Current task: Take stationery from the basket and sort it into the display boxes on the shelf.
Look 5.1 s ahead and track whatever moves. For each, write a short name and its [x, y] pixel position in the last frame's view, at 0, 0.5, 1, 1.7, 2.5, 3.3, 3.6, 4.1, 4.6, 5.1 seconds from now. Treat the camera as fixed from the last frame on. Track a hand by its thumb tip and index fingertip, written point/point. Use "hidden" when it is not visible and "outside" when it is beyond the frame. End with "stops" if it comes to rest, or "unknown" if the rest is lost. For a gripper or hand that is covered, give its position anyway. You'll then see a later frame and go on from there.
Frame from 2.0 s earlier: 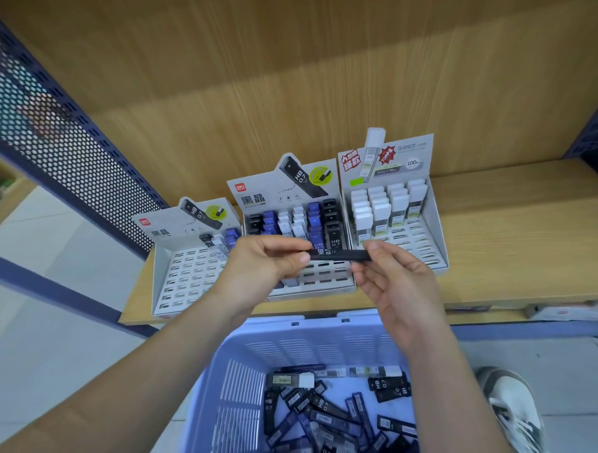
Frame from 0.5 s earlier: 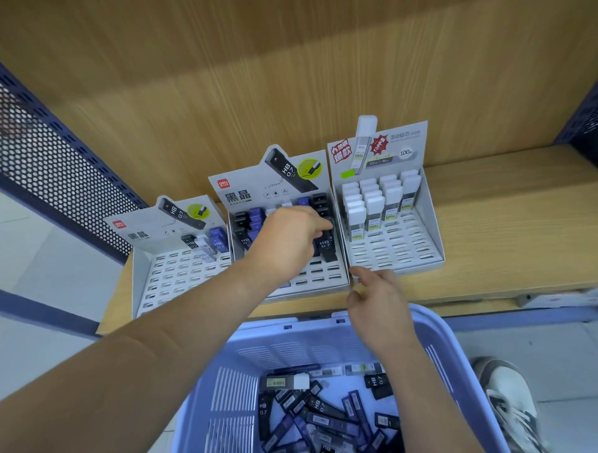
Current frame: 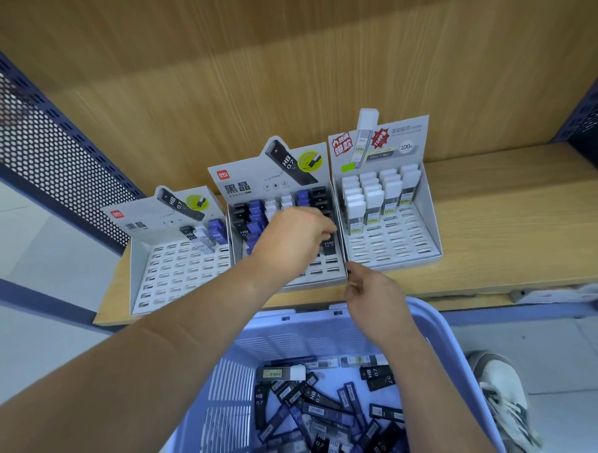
white pencil lead case: hidden hidden hidden hidden [312, 437] [242, 373] [217, 361] [188, 358] [245, 407] [249, 353]
black pencil lead case: hidden hidden hidden hidden hidden hidden [258, 368] [237, 351] [156, 326] hidden
blue pencil lead case: hidden hidden hidden hidden [285, 382] [295, 433] [288, 388] [272, 388] [322, 399] [322, 361]
left hand: [322, 230]/[327, 233] [302, 245]/[319, 207] [278, 409]/[283, 398] outside/[294, 434] [284, 362]/[282, 390] [259, 340]/[269, 390] [235, 336]/[267, 338] [227, 338]/[227, 312] [135, 324]/[123, 288] [216, 329]/[220, 331]
right hand: [354, 284]/[346, 263] [375, 278]/[360, 255] [350, 378]/[343, 363] [341, 435]/[334, 406] [315, 434]/[301, 421] [254, 384]/[246, 383] [250, 402]/[253, 376] [229, 404]/[233, 388] [265, 429]/[258, 413] [267, 378]/[260, 364]

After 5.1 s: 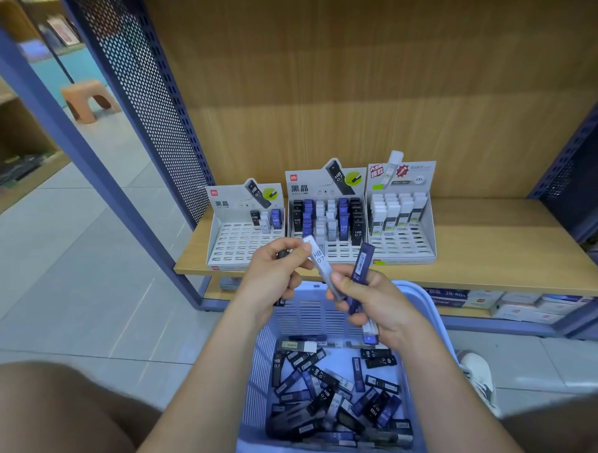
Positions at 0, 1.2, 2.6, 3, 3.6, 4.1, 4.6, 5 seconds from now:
white pencil lead case: [320, 262] [327, 236] [325, 229] [326, 233] [325, 234] [321, 244] stops
blue pencil lead case: hidden hidden [359, 253] [357, 254] [355, 255] [356, 255] [356, 239] [348, 223]
black pencil lead case: hidden [323, 268] [368, 237] [365, 238] [363, 239] [364, 238] [363, 226] [374, 211]
blue pencil lead case: [360, 274] [342, 280] [372, 250] [370, 251] [368, 252] [369, 252] [368, 237] [380, 227]
white pencil lead case: [369, 326] hidden [360, 284] [357, 286] [356, 287] [357, 286] [362, 274] [366, 266]
blue pencil lead case: [371, 338] hidden [356, 291] [354, 293] [353, 295] [354, 294] [359, 281] [364, 275]
left hand: [309, 243]/[307, 248] [316, 218]/[329, 223] [334, 223]/[338, 218] [335, 220]/[338, 220] [329, 213]/[328, 219] [332, 211]/[333, 211] [362, 219]/[362, 222] [345, 207]/[337, 210]
right hand: [328, 277]/[322, 275] [320, 281]/[325, 289] [358, 239]/[351, 256] [355, 242]/[346, 256] [352, 244]/[345, 257] [354, 243]/[343, 255] [349, 231]/[345, 238] [363, 218]/[348, 225]

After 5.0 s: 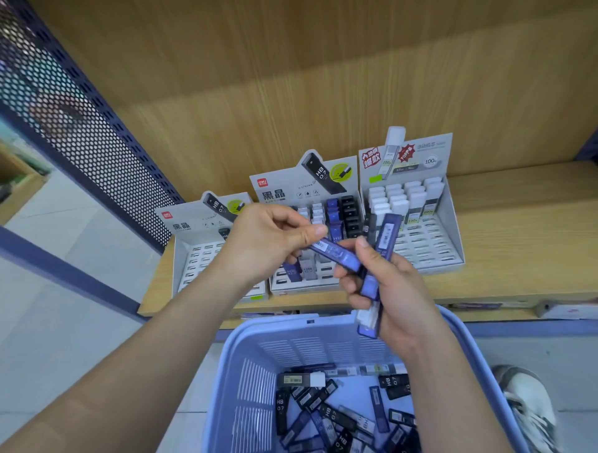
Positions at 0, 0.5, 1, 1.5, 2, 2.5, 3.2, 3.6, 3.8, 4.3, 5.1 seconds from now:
blue pencil lead case: [335, 253] [337, 263] [351, 257] [223, 229] [243, 237] [251, 245] stops
black pencil lead case: [371, 229] [378, 245] [393, 242] [314, 209] [314, 224] [302, 243] [291, 245] [280, 243] [244, 210] [222, 239] [227, 243]
blue pencil lead case: [382, 252] [385, 259] [402, 254] [324, 217] [328, 227] [316, 244] [305, 244] [306, 242] [304, 245] [286, 246] [284, 248]
white pencil lead case: [368, 316] [362, 319] [368, 309] [323, 285] [331, 281] [318, 298] [304, 298] [304, 299] [308, 297] [296, 296] [296, 302]
blue pencil lead case: [367, 331] [358, 333] [365, 322] [324, 297] [330, 292] [317, 308] [301, 309] [302, 309] [306, 308] [293, 308] [292, 314]
left hand: [327, 228]/[317, 233] [336, 269]/[344, 257] [344, 265]/[340, 259] [214, 215]/[221, 208] [239, 229]/[247, 224] [244, 238]/[253, 236] [274, 219]/[284, 215] [268, 220]/[272, 222] [228, 191]/[230, 190] [211, 233]/[214, 228] [218, 234]/[225, 230]
right hand: [355, 243]/[336, 250] [357, 244]/[347, 259] [364, 243]/[361, 249] [292, 214]/[301, 227] [305, 229]/[295, 229] [292, 246]/[284, 244] [284, 237]/[268, 246] [282, 234]/[275, 250] [297, 220]/[279, 242] [279, 238]/[262, 239] [281, 237]/[260, 240]

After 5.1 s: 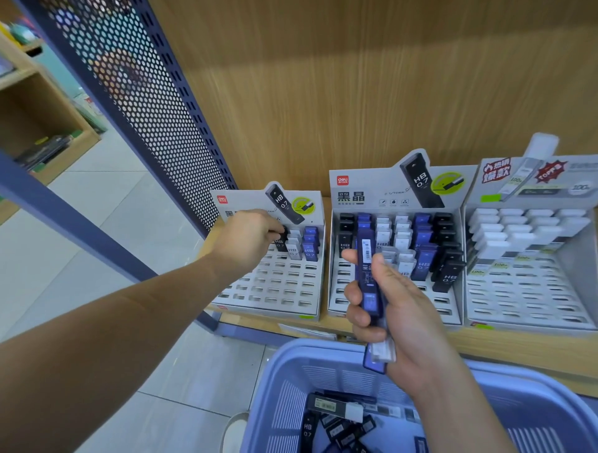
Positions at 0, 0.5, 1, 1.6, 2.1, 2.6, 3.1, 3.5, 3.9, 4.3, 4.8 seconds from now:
black pencil lead case: [280, 240] hidden hidden hidden hidden [294, 242] stops
blue pencil lead case: [368, 271] [367, 266] [374, 277] [411, 265] [426, 283] [431, 270] [428, 273] stops
white pencil lead case: [381, 348] [377, 343] [394, 360] [428, 334] [481, 356] [528, 316] [535, 306] [542, 301] [528, 299] [491, 294] [474, 268]
blue pencil lead case: [375, 363] [373, 360] [382, 375] [421, 354] [484, 374] [534, 334] [528, 341] [528, 341] [515, 342] [494, 327] [496, 353]
left hand: [275, 231]/[282, 226] [353, 250]/[351, 248] [362, 236]/[372, 233] [393, 290]/[377, 290] [422, 249]/[419, 240] [434, 248]/[436, 236] [430, 252]/[441, 241] [441, 257]/[441, 241] [429, 248]/[420, 243] [454, 242]/[448, 244] [457, 261]/[470, 256]
right hand: [370, 257]/[340, 255] [373, 250]/[344, 265] [374, 257]/[346, 271] [413, 246]/[402, 258] [453, 261]/[441, 264] [531, 295]/[541, 264] [541, 279]/[522, 261] [543, 273]/[525, 259] [534, 269]/[519, 254] [507, 264]/[488, 253] [503, 252]/[466, 261]

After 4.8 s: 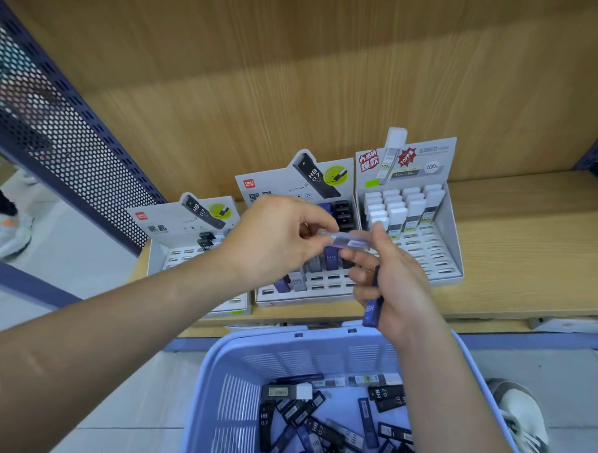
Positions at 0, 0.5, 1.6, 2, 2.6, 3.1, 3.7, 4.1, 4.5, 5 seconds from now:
white pencil lead case: [346, 241] [319, 246] [215, 256] [216, 258] [218, 261] stops
blue pencil lead case: [373, 306] [367, 314] [285, 287] [282, 284] [280, 275] [282, 257] [257, 252] [229, 250] [237, 259] [243, 258]
left hand: [329, 237]/[338, 232] [310, 234]/[313, 227] [203, 248]/[211, 242] [198, 248]/[219, 240] [204, 254]/[221, 253] [247, 237]/[251, 247] [224, 233]/[230, 234] [213, 238]/[217, 235] [225, 247]/[225, 251] [226, 247]/[235, 247]
right hand: [369, 225]/[346, 237] [334, 243]/[336, 240] [266, 272]/[267, 225] [266, 284]/[267, 226] [262, 267]/[261, 231] [274, 253]/[283, 225] [262, 262]/[256, 256] [256, 288]/[238, 287] [240, 323]/[222, 299] [244, 327]/[227, 305]

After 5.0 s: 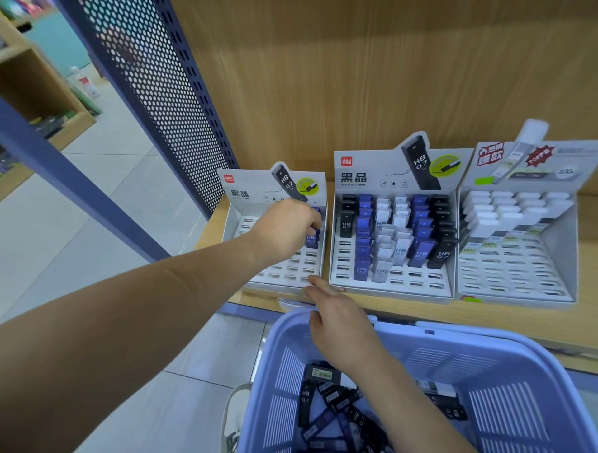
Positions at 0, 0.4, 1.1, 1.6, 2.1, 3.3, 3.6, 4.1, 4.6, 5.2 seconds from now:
white pencil lead case: hidden hidden hidden hidden hidden [403, 369] [431, 329] [408, 288] [405, 250] [406, 260]
bunch of black and blue lead cases: hidden hidden hidden hidden [415, 430] [432, 341] [450, 312] [454, 309] [514, 293] [505, 295]
left hand: [307, 224]/[314, 225] [330, 243]/[336, 248] outside/[352, 440] outside/[366, 445] [370, 441]/[370, 393] [412, 312]/[414, 283] [421, 284]/[420, 239] [393, 244]/[388, 242] [408, 221]/[406, 214] [415, 238]/[412, 232]
right hand: [318, 308]/[300, 282] [352, 317]/[339, 316] [412, 451]/[428, 400] outside/[393, 440] [408, 427]/[408, 429] [393, 346]/[376, 313] [418, 298]/[398, 290] [424, 294]/[410, 296] [505, 270]/[487, 275] [494, 270]/[476, 277]

